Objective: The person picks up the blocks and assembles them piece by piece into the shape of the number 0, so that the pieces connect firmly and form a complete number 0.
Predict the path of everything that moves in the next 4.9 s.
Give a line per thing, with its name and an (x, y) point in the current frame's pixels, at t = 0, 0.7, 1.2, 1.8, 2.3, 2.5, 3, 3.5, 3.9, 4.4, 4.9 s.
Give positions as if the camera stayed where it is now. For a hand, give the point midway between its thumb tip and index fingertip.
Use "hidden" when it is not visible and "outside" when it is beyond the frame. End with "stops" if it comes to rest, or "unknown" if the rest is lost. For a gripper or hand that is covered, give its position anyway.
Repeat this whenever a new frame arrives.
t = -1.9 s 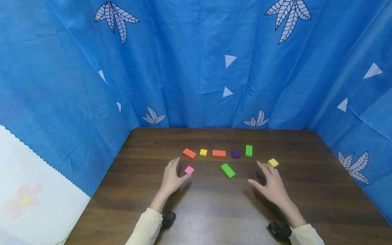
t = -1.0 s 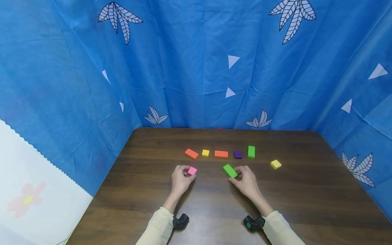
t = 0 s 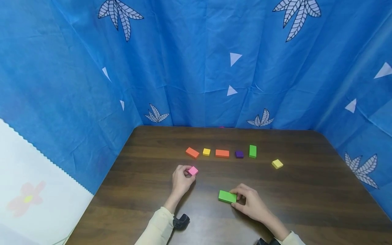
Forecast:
pink square block: (193, 171) (207, 192) stops
pale yellow square block: (277, 164) (277, 164) (277, 164) (277, 164) (277, 164) (277, 164) (277, 164) (277, 164) (271, 167) (250, 183) (240, 193)
left hand: (193, 174) (206, 196) (210, 198) stops
right hand: (231, 201) (229, 203) (228, 204) (227, 204) (248, 181) (271, 169) (282, 166) (282, 167) (274, 170) (253, 187) (242, 199)

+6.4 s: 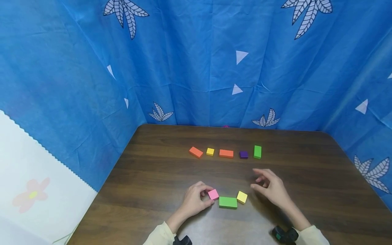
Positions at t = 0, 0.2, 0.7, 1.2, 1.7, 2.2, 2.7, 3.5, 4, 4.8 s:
green rectangular block: (258, 152) (258, 152) (258, 152) (257, 152) (257, 152) (258, 154) (248, 170) (242, 181) stops
right hand: (254, 180) (262, 161) (262, 152) (261, 153) (261, 153) (261, 154) (250, 171) (244, 184) (244, 185) (246, 181)

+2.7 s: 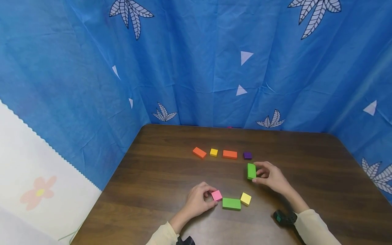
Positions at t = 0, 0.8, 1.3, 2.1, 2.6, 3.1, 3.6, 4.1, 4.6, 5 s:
green rectangular block: (252, 171) (246, 182) stops
left hand: (217, 200) (217, 200) (217, 200) (217, 199) (217, 199) (215, 189) (197, 153) stops
right hand: (254, 173) (248, 186) (248, 186) (250, 183) (248, 191) stops

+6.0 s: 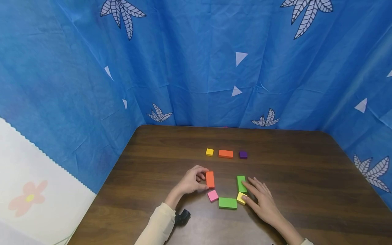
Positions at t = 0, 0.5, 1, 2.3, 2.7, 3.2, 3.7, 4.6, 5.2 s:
purple square block: (243, 154) (243, 154) (243, 154) (243, 154) (243, 154) (243, 154) (244, 156) (243, 158) (238, 168)
left hand: (209, 181) (210, 183) (210, 183) (212, 189) stops

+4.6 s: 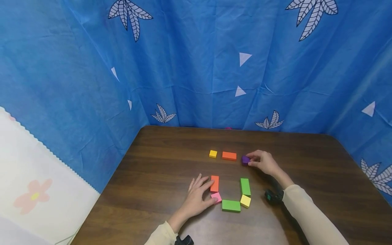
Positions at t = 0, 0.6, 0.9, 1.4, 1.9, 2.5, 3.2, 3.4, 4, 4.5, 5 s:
purple square block: (246, 160) (241, 170) stops
right hand: (248, 161) (243, 171) (243, 174) (242, 175) (247, 167) (244, 183) unknown

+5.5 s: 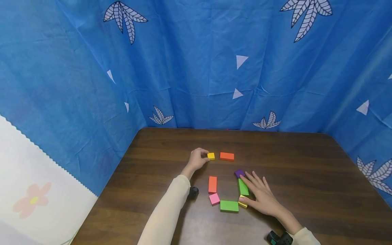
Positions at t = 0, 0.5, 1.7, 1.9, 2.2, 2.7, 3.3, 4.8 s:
bright yellow square block: (211, 156) (213, 163) (215, 172) stops
left hand: (209, 157) (211, 164) (213, 173) (213, 173) (212, 171) (213, 175) (215, 186) unknown

